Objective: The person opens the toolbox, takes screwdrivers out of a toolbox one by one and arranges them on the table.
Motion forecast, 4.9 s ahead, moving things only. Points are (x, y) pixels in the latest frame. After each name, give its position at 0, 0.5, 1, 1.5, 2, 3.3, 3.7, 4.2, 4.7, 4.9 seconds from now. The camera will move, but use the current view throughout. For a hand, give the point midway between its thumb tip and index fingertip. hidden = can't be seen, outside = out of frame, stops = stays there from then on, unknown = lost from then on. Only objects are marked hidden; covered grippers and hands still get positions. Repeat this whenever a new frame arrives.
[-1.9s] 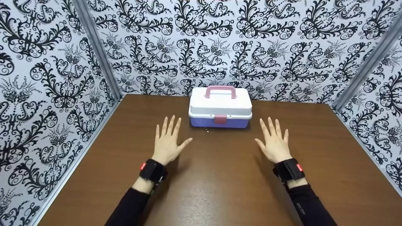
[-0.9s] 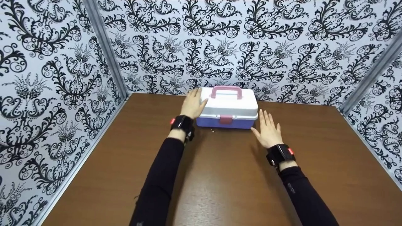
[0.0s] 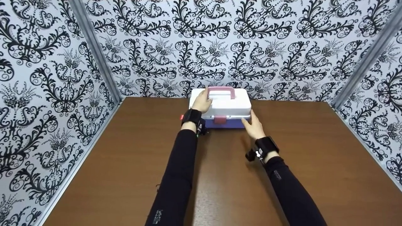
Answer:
white and purple toolbox with pink handle: (220, 110) (220, 111) (219, 112) (219, 112) (219, 113) (220, 127) stops
left hand: (210, 94) (211, 95) (209, 96) (211, 96) (211, 101) (212, 113) stops
right hand: (249, 116) (249, 116) (250, 118) (251, 119) (252, 119) (254, 137) (226, 143) (217, 139) stops

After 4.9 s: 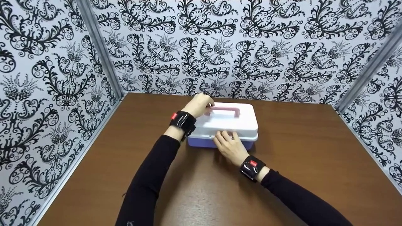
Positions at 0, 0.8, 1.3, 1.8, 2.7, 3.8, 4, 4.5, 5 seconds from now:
white and purple toolbox with pink handle: (222, 126) (222, 125) (222, 126) (222, 126) (222, 126) (219, 136) (218, 138) (216, 141) (214, 141)
left hand: (215, 111) (215, 111) (215, 111) (215, 111) (215, 111) (215, 126) (217, 128) (217, 128) (216, 131)
right hand: (220, 142) (219, 137) (219, 150) (225, 148) (253, 142) (248, 127) (246, 123) (237, 118) (234, 117)

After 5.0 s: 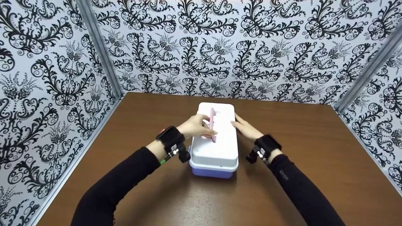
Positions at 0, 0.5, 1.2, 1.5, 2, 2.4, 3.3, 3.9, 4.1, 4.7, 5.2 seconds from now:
white and purple toolbox with pink handle: (214, 141) (214, 141) (213, 141) (213, 140) (211, 140) (206, 139) (197, 140) (195, 140) stops
left hand: (216, 131) (215, 130) (205, 125) (194, 124) (176, 124) (161, 126) (151, 135) (150, 145) (149, 145) (149, 146) (146, 133)
right hand: (234, 117) (233, 134) (234, 137) stops

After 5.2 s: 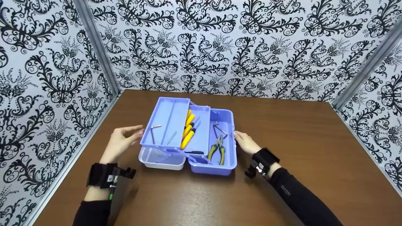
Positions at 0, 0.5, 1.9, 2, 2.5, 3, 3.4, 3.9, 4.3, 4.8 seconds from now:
yellow-handled screwdriver: (190, 134) (190, 134) (190, 134) (190, 134) (189, 136) (187, 139) (193, 142) (199, 133) (212, 134) (234, 136)
right hand: (234, 135) (234, 135) (204, 134) (200, 135) (192, 139) (190, 140) (192, 141) (199, 133) (213, 132) (234, 135)

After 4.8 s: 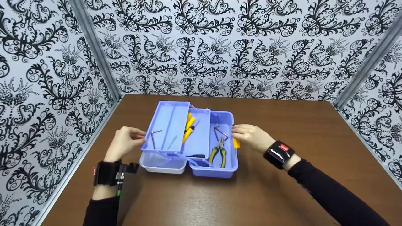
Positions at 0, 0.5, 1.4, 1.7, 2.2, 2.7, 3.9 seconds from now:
yellow-handled screwdriver: (235, 138) (248, 146) (249, 153) stops
right hand: (234, 137) (250, 145) (251, 153) (251, 153) (252, 152) (247, 142) (202, 135)

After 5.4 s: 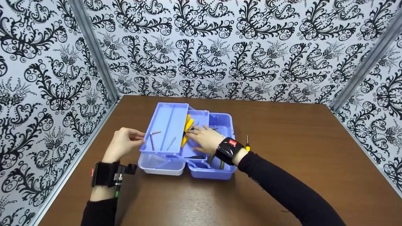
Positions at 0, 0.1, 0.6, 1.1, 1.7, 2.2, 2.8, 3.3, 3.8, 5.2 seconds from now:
yellow-handled screwdriver: (186, 137) (186, 138) (188, 142) (190, 146) (199, 139) (211, 136) (229, 134) (246, 139) (254, 150) (256, 154)
right hand: (190, 144) (191, 144) (190, 143) (192, 144) (201, 137) (213, 133) (229, 135) (247, 141) (254, 149) (256, 155)

